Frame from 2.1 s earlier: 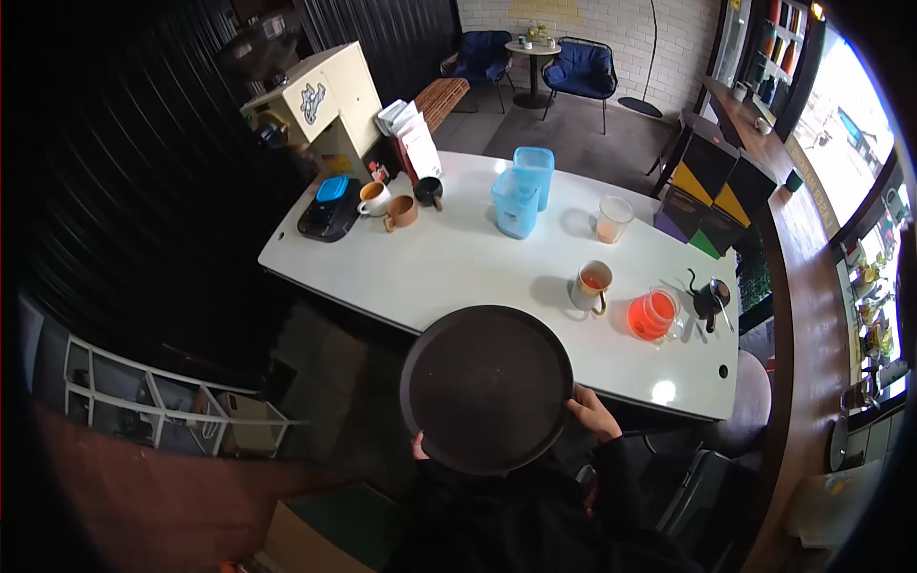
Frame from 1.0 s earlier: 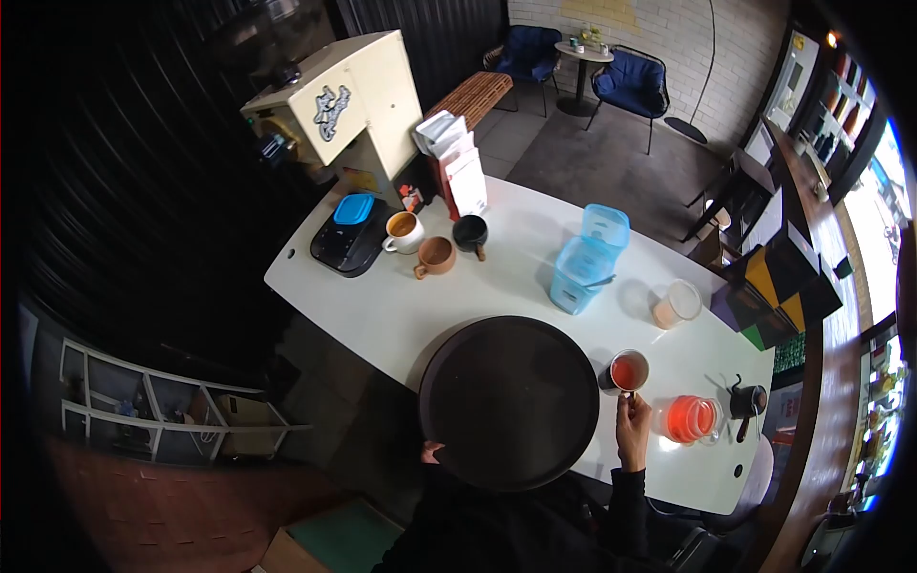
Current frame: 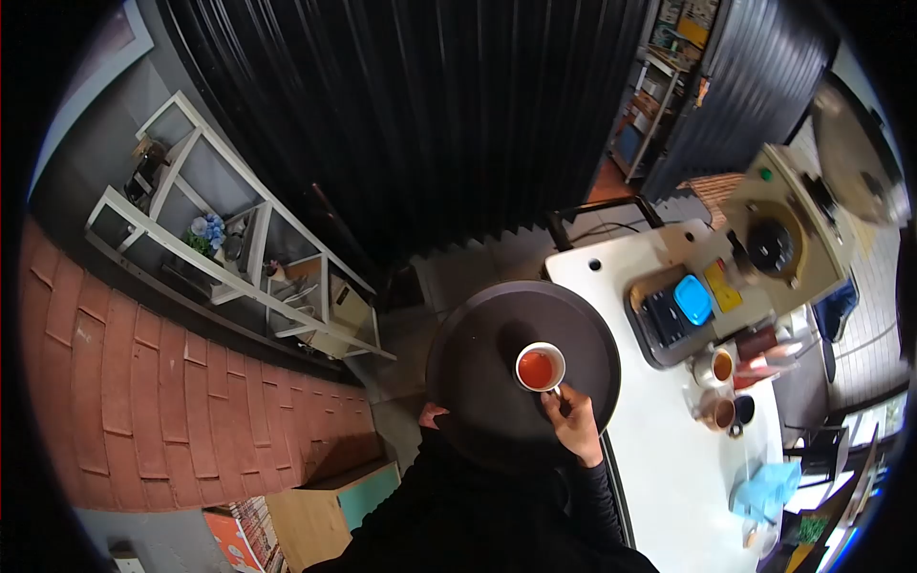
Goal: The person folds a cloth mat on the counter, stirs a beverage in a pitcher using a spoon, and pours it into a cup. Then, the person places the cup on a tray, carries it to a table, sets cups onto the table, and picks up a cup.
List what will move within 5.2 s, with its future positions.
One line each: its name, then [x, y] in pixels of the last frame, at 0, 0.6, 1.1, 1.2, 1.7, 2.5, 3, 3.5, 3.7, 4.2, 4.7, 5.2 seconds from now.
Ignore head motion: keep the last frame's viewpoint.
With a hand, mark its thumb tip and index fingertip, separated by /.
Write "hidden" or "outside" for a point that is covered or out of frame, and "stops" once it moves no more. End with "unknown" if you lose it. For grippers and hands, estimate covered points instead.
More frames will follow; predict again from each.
round dark serving tray: [521, 375] [497, 251] [532, 191] [539, 179] [578, 163] [675, 153] [733, 168] [776, 203] [791, 213] [814, 229] [821, 235] [828, 231]
white mug with gold handle: [540, 368] [499, 248] [536, 194] [544, 182] [580, 164] [675, 154] [736, 170] [779, 206] [794, 216] [816, 231] [824, 239] [829, 233]
left hand: [443, 395]/[443, 385] [431, 257]/[429, 257] [476, 178]/[476, 182] [489, 162]/[489, 166] [553, 138]/[552, 139] [657, 130]/[652, 134] [725, 145]/[717, 151] [764, 183]/[758, 186] [776, 192]/[770, 195] [803, 209]/[798, 213] [807, 213]/[802, 221] [811, 210]/[804, 215]
right hand: [545, 394]/[549, 399] [581, 200]/[584, 200] [595, 202]/[594, 213] [596, 193]/[587, 201] [615, 184]/[606, 185] [704, 179]/[694, 180] [753, 194]/[745, 193] [797, 225]/[791, 224] [812, 235]/[806, 233] [831, 250]/[827, 249] [840, 254]/[836, 254] [846, 246]/[843, 247]

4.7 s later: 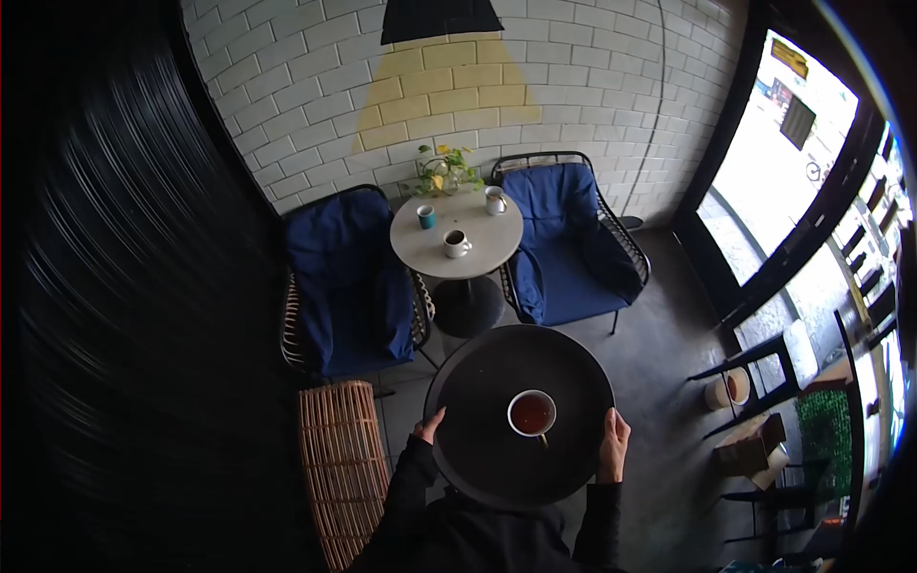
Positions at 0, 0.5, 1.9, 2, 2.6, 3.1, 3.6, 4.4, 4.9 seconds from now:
round dark serving tray: [519, 415] [490, 301] [397, 260] [397, 258] [420, 247] [428, 235] [447, 233] [424, 250] [428, 261]
white mug with gold handle: [532, 413] [497, 299] [385, 267] [386, 265] [414, 254] [426, 239] [447, 185] [495, 173] [496, 201]
white mug with dark red drink: [494, 201] [494, 201] [494, 201] [494, 201] [474, 208] [463, 190] stops
left hand: [435, 406]/[444, 408] [415, 316]/[418, 336] [353, 269]/[358, 286] [353, 267]/[358, 284] [369, 260]/[376, 279] [382, 243]/[389, 263] [401, 234]/[400, 259] [380, 250]/[384, 279] [379, 264]/[384, 293]
right hand: [611, 406]/[599, 418] [558, 261]/[558, 277] [494, 208]/[508, 198] [493, 208]/[507, 194] [468, 214]/[478, 202] [472, 170]/[478, 166] [451, 196]/[447, 172] [489, 179]/[497, 165] [489, 205]/[501, 192]

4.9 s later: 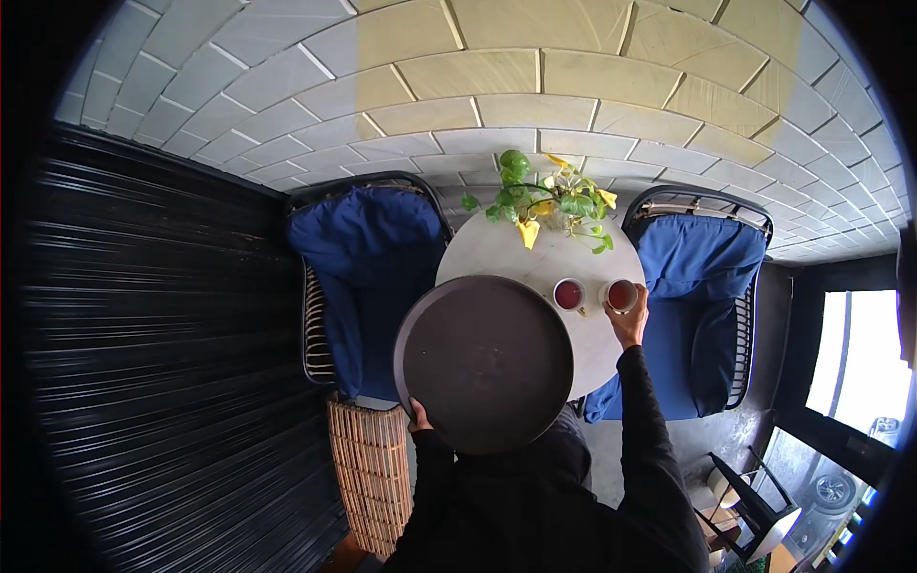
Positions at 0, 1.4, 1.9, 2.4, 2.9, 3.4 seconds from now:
round dark serving tray: [483, 365] [481, 364] [568, 402] [638, 520] [656, 558] [696, 557]
white mug with dark red drink: [567, 295] [589, 332] [662, 479] [655, 569] outside outside
left hand: [408, 390]/[416, 403] [402, 379]/[412, 381] [503, 368]/[503, 377] [642, 483]/[622, 478] [682, 530]/[665, 523] [722, 525]/[707, 525]
right hand: [605, 299]/[633, 280] [594, 343]/[588, 349] [648, 484]/[638, 486] [637, 570]/[636, 567] outside outside

